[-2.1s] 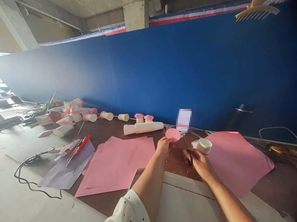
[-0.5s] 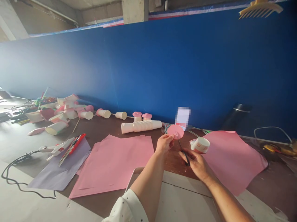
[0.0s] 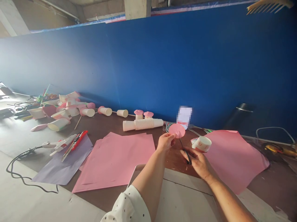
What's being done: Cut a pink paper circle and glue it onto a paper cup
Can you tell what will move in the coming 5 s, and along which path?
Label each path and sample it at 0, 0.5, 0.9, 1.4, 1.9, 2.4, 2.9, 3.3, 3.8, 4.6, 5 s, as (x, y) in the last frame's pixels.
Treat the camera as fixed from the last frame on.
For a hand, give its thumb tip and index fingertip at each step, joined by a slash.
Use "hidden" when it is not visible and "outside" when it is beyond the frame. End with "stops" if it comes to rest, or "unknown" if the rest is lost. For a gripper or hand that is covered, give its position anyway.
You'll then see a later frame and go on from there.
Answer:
pink paper circle: (177, 131) (176, 131) (176, 131) (176, 131) (177, 131) (177, 132) (177, 132) (176, 131) (176, 131) (170, 129) (173, 129)
right hand: (180, 153)/(179, 147) (181, 153)/(180, 147) (181, 154)/(179, 147) (181, 154)/(179, 147) (181, 153)/(180, 147) (180, 153)/(180, 147) (180, 154)/(179, 147) (180, 153)/(180, 147) (180, 153)/(180, 148) (181, 153)/(186, 155) (185, 155)/(190, 157)

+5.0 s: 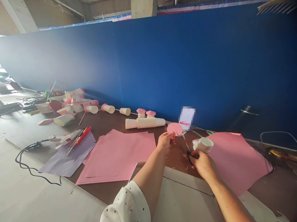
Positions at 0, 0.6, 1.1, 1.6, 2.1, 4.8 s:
pink paper circle: (175, 129) (177, 130) (182, 134) (183, 137) (181, 136) (178, 137)
black-handled scissors: (188, 152) (186, 153) (187, 152) (181, 156) (191, 154) (192, 158)
left hand: (176, 131)/(173, 134) (176, 132)/(173, 135) (183, 135)/(179, 138) (184, 138)/(182, 141) (182, 137)/(179, 139) (178, 141)/(177, 140)
right hand: (186, 155)/(190, 158) (185, 157)/(189, 158) (186, 154)/(190, 157) (182, 159)/(184, 159) (190, 156)/(191, 155) (195, 138)/(196, 140)

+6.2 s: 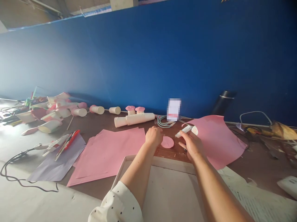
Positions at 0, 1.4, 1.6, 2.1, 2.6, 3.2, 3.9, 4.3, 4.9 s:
white glue stick: (184, 131) (181, 132) (180, 132) (179, 133) (176, 135) (173, 137) (174, 138) (175, 139) (174, 136)
left hand: (161, 135)/(162, 132) (170, 145)/(168, 140) (172, 145)/(169, 141) (168, 139)/(168, 141) stops
right hand: (180, 131)/(180, 132) (179, 132)/(178, 131) (180, 132)/(178, 131) (178, 132)/(177, 133) (172, 138)/(175, 138) (171, 140)/(171, 140) (173, 143)/(172, 141) (174, 144)/(174, 143) (171, 140)/(173, 140)

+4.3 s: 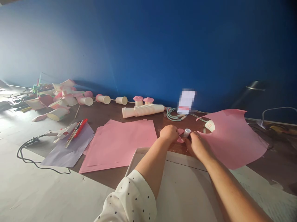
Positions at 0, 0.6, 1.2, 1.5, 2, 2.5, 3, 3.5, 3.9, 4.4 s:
white glue stick: (187, 133) (186, 131) (186, 131) (188, 130) (184, 130) (194, 129) (188, 133) (190, 131) (185, 131) (184, 131)
right hand: (186, 138)/(186, 137) (183, 134)/(184, 134) (185, 136)/(185, 136) (184, 134)/(186, 135) (184, 135)/(183, 134) (188, 132)/(192, 135) (186, 136)/(188, 137) (185, 133)/(189, 135) (183, 135)/(183, 135) (185, 135)/(184, 135)

